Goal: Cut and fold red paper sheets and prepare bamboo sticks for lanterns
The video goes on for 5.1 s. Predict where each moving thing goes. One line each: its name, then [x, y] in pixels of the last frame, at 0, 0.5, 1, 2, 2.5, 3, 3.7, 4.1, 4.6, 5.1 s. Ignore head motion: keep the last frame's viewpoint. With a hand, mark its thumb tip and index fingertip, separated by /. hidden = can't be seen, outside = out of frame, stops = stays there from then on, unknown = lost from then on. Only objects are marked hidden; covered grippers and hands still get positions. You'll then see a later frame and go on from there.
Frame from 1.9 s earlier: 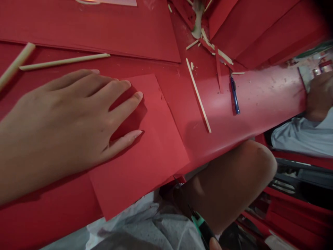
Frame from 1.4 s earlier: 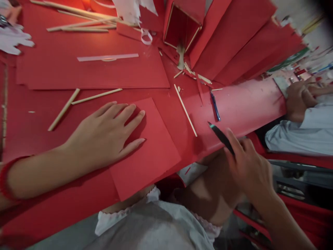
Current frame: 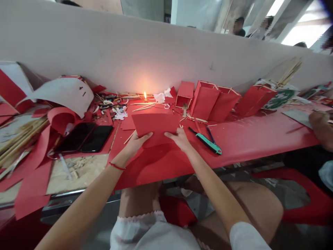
small red paper sheet: [157, 128] [155, 129] [158, 146] [155, 155] [153, 156] [152, 157] [154, 157] stops
left hand: [154, 132]/[152, 127] [154, 135]/[153, 131] [154, 145]/[145, 150] [151, 143]/[149, 145] [151, 145]/[151, 145] [152, 146]/[152, 142] [154, 148]/[161, 142] [154, 148]/[162, 142] stops
right hand: [164, 131]/[164, 129] [167, 131]/[170, 135] [168, 143]/[177, 146] [167, 149]/[164, 150] [155, 156]/[160, 142] [151, 156]/[159, 143] [155, 169]/[162, 153] [171, 186]/[170, 166] [170, 181]/[169, 163] [174, 179]/[169, 165]

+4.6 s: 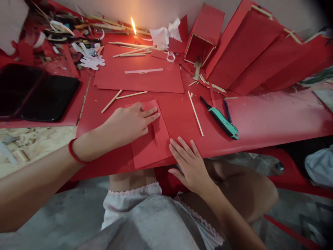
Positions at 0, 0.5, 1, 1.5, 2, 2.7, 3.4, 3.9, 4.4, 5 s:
left hand: [147, 125]/[159, 115] [149, 128]/[160, 116] [154, 144]/[167, 125] [153, 137]/[164, 122] [151, 136]/[162, 120] [150, 120]/[158, 105] [153, 130]/[166, 118] [152, 131]/[164, 114] [162, 126]/[162, 106] [166, 133]/[159, 102]
right hand: [168, 168]/[168, 145] [173, 166]/[168, 148] [177, 162]/[168, 148] [177, 162]/[168, 148] [177, 162]/[168, 148] [177, 162]/[168, 147] [175, 163]/[168, 147] [175, 162]/[167, 147] [176, 164]/[167, 148] [171, 164]/[167, 151]

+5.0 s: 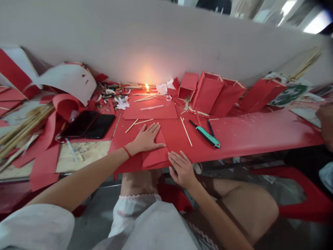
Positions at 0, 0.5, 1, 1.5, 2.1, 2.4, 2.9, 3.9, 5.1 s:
small red paper sheet: [154, 147] [151, 151] [158, 144] [158, 144] [158, 144] [157, 143] [163, 115] [161, 140] [161, 151]
green and black utility knife: [207, 136] [207, 136] [207, 136] [207, 136] [207, 136] [207, 136] [207, 136] [207, 136] [203, 126]
left hand: [165, 145]/[161, 126] [158, 136]/[159, 125] [157, 134]/[156, 121] [157, 133]/[155, 120] [163, 139]/[161, 126] [163, 138]/[160, 124] [161, 116]/[161, 117] [157, 134]/[154, 126] [166, 141]/[167, 132]
right hand: [169, 166]/[166, 158] [158, 146]/[159, 139] [175, 139]/[176, 132] [174, 144]/[175, 137] [172, 141]/[170, 136] [167, 135]/[170, 137] [172, 117]/[174, 113] [173, 132]/[174, 136] [202, 129]/[205, 123]

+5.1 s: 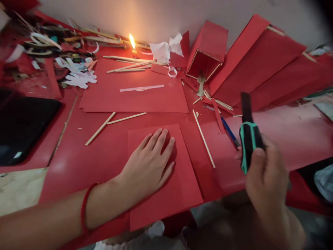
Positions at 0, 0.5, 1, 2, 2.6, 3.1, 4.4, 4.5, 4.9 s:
green and black utility knife: [251, 142] [239, 135] [219, 151] [187, 176] [186, 179] [189, 176] [192, 180] [191, 181] [191, 184]
right hand: [248, 148]/[248, 131] [236, 145]/[224, 136] unknown

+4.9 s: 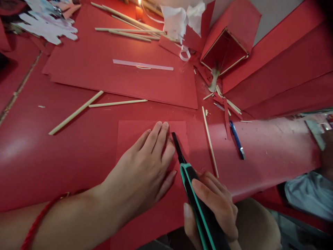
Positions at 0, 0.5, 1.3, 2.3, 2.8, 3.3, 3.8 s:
green and black utility knife: [200, 207] [199, 213] [201, 226] [202, 243] outside outside outside
left hand: [175, 166]/[171, 140] [174, 166]/[170, 140] [173, 167]/[170, 136] [175, 168]/[174, 138] [175, 172]/[177, 138] [181, 181]/[178, 137] [178, 182]/[173, 136]
right hand: [192, 198]/[192, 185] [193, 207]/[189, 200] [200, 225]/[195, 222] [206, 240]/outside outside outside outside

